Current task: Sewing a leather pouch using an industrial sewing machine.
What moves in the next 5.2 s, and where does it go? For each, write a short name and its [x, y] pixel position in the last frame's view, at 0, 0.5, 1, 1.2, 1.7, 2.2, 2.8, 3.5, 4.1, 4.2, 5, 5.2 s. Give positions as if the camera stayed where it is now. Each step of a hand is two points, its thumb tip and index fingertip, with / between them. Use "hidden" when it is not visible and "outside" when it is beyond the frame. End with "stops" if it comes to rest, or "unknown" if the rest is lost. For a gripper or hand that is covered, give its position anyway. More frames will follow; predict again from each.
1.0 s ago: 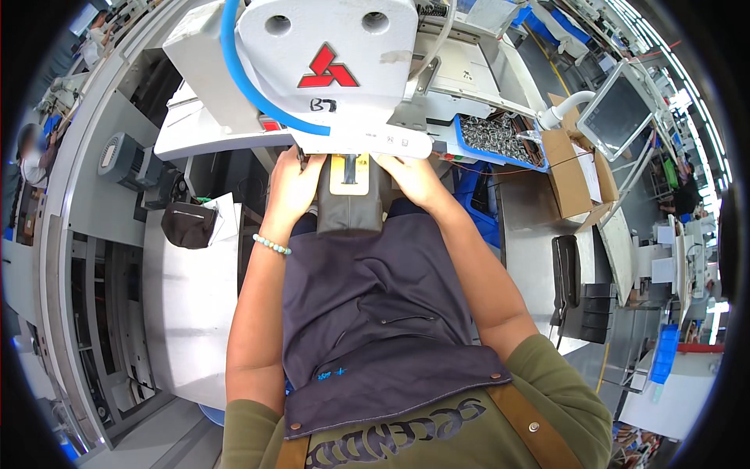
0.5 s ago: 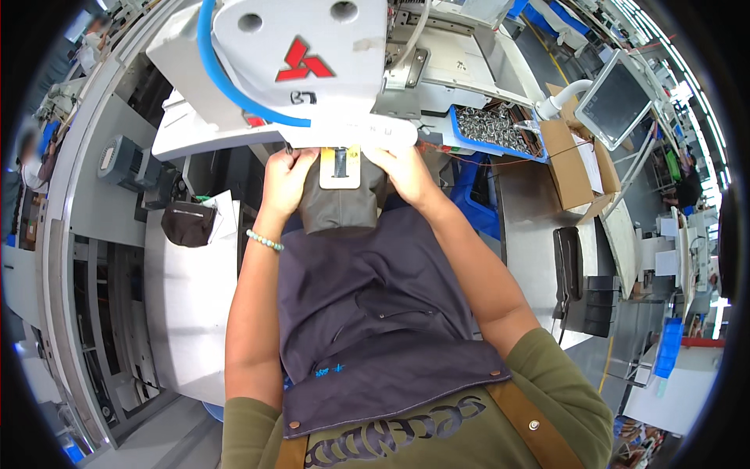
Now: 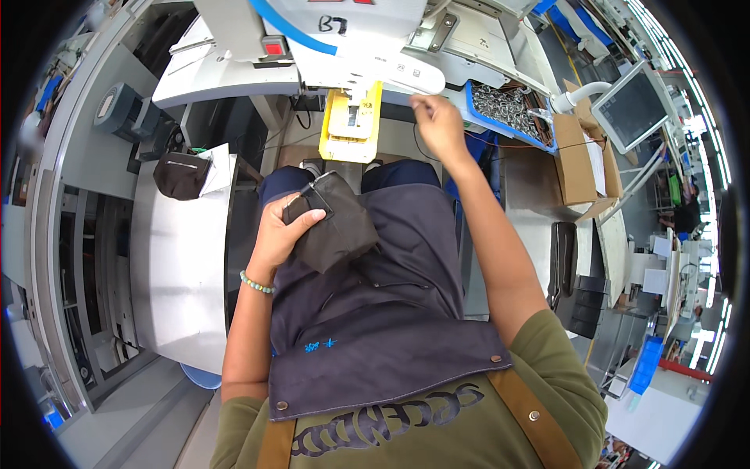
dark leather pouch with strap: [332, 223] [331, 224] [333, 224] [331, 222] [326, 215] [323, 217] [295, 232] [304, 220] [314, 216] [315, 216] [327, 227] [334, 229]
metal thread snips on orange cord: hidden hidden [401, 138] [400, 167] [360, 189] [343, 184] [304, 196] [306, 171] [314, 169] [315, 164] hidden hidden
left hand: [323, 213]/[320, 212] [323, 213]/[323, 213] [323, 211]/[324, 211] [322, 208]/[324, 204] [316, 203]/[321, 188] [313, 206]/[317, 195] [268, 214]/[280, 208] [285, 198]/[291, 198] [296, 196]/[301, 196] [295, 198]/[300, 198] [308, 215]/[316, 207] [316, 215]/[324, 213]
right hand: [415, 105]/[411, 102] [408, 101]/[399, 87] [408, 134]/[404, 132] [402, 169]/[388, 161] [369, 188]/[350, 178] [340, 188]/[327, 175] [301, 189]/[283, 185] [295, 158]/[282, 161] [306, 159]/[296, 166] [311, 157]/[303, 160] [377, 107]/[375, 95] [332, 180]/[320, 175]

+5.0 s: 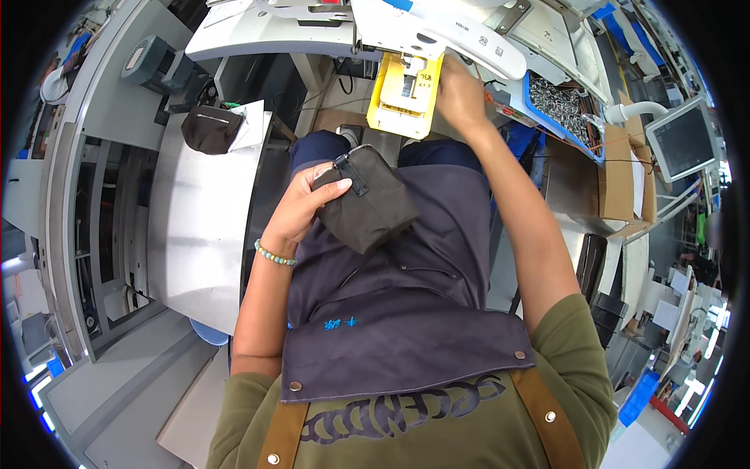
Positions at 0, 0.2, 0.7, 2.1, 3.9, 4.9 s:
dark leather pouch with strap: [364, 200] [372, 204] [382, 227] [375, 233] [207, 244] [145, 249]
left hand: [346, 185]/[355, 177] [355, 186]/[363, 185] [364, 199]/[361, 195] [360, 209]/[359, 202] [197, 256]/[204, 250] [127, 267]/[131, 258]
right hand: [432, 81]/[431, 68] [377, 151]/[364, 143] [381, 177]/[376, 186] [381, 206]/[381, 198] [244, 252]/[216, 212] [309, 230]/[307, 215]

